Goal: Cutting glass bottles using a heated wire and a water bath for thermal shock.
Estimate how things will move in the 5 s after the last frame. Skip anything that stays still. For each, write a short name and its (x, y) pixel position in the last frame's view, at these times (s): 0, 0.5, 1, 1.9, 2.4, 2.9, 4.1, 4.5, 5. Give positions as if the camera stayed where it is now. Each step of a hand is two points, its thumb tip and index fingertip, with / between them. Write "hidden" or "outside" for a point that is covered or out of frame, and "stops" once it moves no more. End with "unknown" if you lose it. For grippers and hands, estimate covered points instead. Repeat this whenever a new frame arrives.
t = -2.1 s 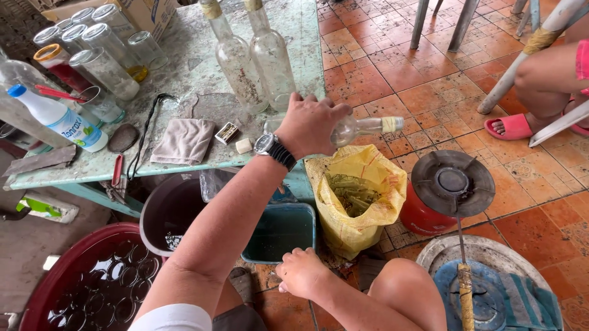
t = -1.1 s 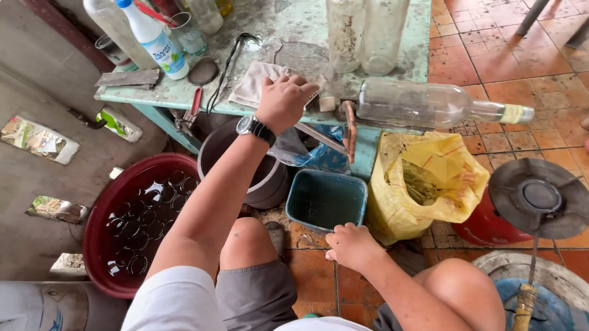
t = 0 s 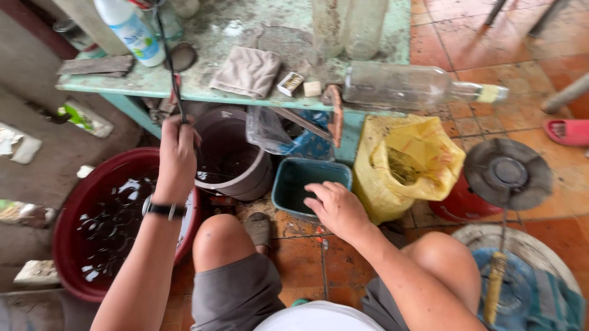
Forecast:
black hooked metal rod: (172, 72) (274, 153) (325, 184) (305, 178) hidden hidden hidden hidden (329, 190)
clear and blue plastic bag: (285, 133) (285, 133) (285, 133) (253, 119) (253, 118) (253, 117) (248, 119) stops
left hand: (184, 127)/(191, 122) (302, 205)/(303, 207) (290, 195)/(285, 195) (270, 147)/(267, 142) (269, 146)/(265, 139) (270, 142)/(265, 136) (270, 145)/(263, 137) (273, 145)/(260, 145) (274, 144)/(261, 144)
right hand: (307, 200)/(306, 189) (303, 226)/(307, 200) (359, 204)/(360, 196) (326, 188)/(323, 186) (326, 193)/(324, 196) (327, 189)/(324, 190) (328, 199)/(330, 203) (348, 198)/(342, 204) (358, 191)/(353, 195)

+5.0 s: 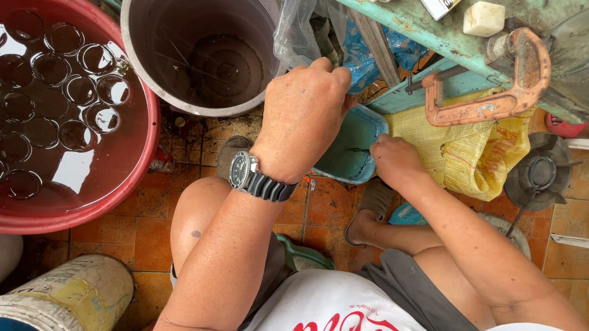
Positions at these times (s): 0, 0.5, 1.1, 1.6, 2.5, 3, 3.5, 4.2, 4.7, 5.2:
black hooked metal rod: (359, 150) (356, 151) (352, 152) (357, 149) (355, 152) (353, 153) (360, 150) (350, 138) (346, 135) (345, 137)
right hand: (391, 159)/(382, 160) (357, 154)/(353, 156) (378, 153)/(370, 156) (386, 155)/(378, 153) (365, 156)/(359, 159) (363, 151)/(365, 162) (373, 145)/(372, 156) (370, 139)/(365, 144) (364, 150)/(365, 155) (367, 160)/(363, 157)

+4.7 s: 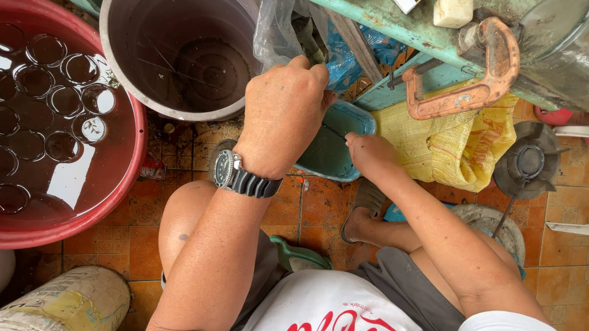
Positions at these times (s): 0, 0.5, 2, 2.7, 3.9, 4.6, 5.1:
black hooked metal rod: (335, 132) (335, 134) (332, 152) (343, 134) (349, 158) (351, 148) (338, 139)
clear and blue plastic bag: (308, 40) (308, 41) (307, 43) (303, 42) (309, 44) (319, 40) (320, 38)
right hand: (354, 146)/(355, 152) (357, 157)/(353, 154) (339, 151)/(342, 160) (368, 153)/(361, 146) (361, 158)/(359, 165) (370, 148)/(365, 158) (365, 157)/(358, 161)

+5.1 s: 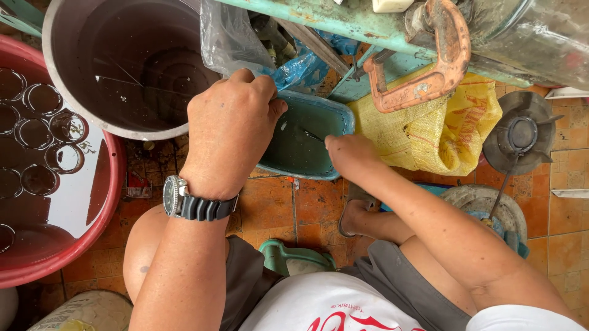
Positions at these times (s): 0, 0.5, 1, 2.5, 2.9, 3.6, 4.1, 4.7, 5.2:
black hooked metal rod: (315, 137) (305, 136) (316, 145) (327, 135) (327, 143) (303, 148) (307, 140) (301, 137) (313, 143)
clear and blue plastic bag: (262, 41) (258, 42) (252, 47) (250, 46) (250, 46) (241, 47) (236, 45) stops
left hand: (280, 102)/(260, 103) (276, 102)/(257, 105) (272, 102)/(254, 106) (270, 102)/(255, 104) (274, 104)/(255, 104) (272, 103)/(251, 107) (265, 103)/(245, 111) stops
right hand: (345, 152)/(338, 157) (335, 147)/(318, 132) (336, 150)/(330, 149) (358, 144)/(349, 145) (352, 156)/(344, 154) (317, 144)/(310, 151) (321, 151)/(325, 159) (317, 151)/(306, 143) (336, 151)/(329, 154)

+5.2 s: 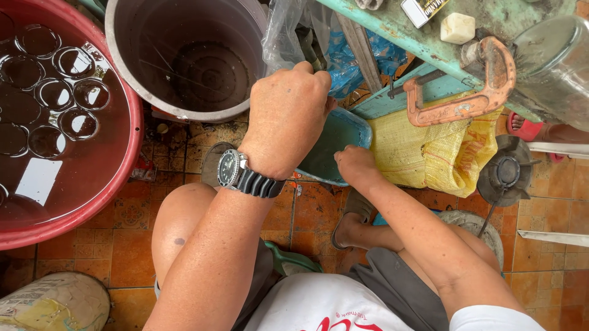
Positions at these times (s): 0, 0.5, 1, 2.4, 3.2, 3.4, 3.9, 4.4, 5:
black hooked metal rod: (331, 151) (343, 158) (347, 143) hidden hidden (336, 162) hidden hidden (330, 162)
right hand: (348, 163)/(341, 165) (361, 158)/(350, 155) (371, 145)/(360, 145) (340, 159)/(328, 156) (352, 159)/(347, 162) (359, 165)/(351, 169) (360, 163)/(351, 164) (361, 169)/(350, 168) (343, 161)/(344, 166)

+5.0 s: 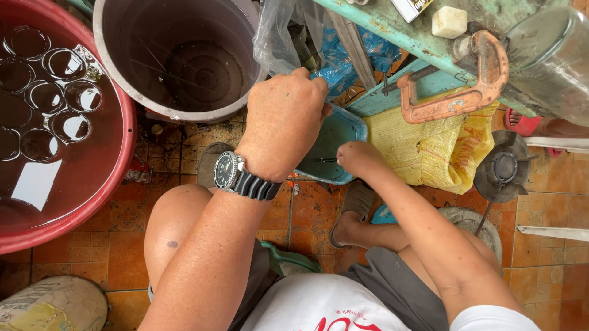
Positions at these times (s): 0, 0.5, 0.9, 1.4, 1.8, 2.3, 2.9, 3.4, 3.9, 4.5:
black hooked metal rod: (327, 160) (327, 160) (328, 152) (329, 143) (336, 156) (345, 169) (345, 165) (353, 180) (329, 117) (320, 92)
cut-off glass bottle neck: hidden hidden hidden hidden hidden hidden (314, 128) (318, 136) (297, 55) hidden
left hand: (325, 107)/(307, 107) (326, 107)/(309, 107) (326, 105)/(310, 109) (324, 110)/(309, 108) (311, 110)/(308, 95) (306, 109)/(307, 96) (290, 87)/(282, 81) (258, 68)/(250, 67) (253, 58)/(241, 51) (262, 59)/(249, 51)
right hand: (339, 158)/(341, 163) (351, 165)/(344, 170) (350, 167)/(344, 175) (348, 161)/(343, 166) (349, 158)/(350, 170) (368, 179)/(368, 175) (381, 194)/(379, 187) (393, 215)/(395, 209) (379, 160)/(372, 154) (347, 153)/(339, 148)

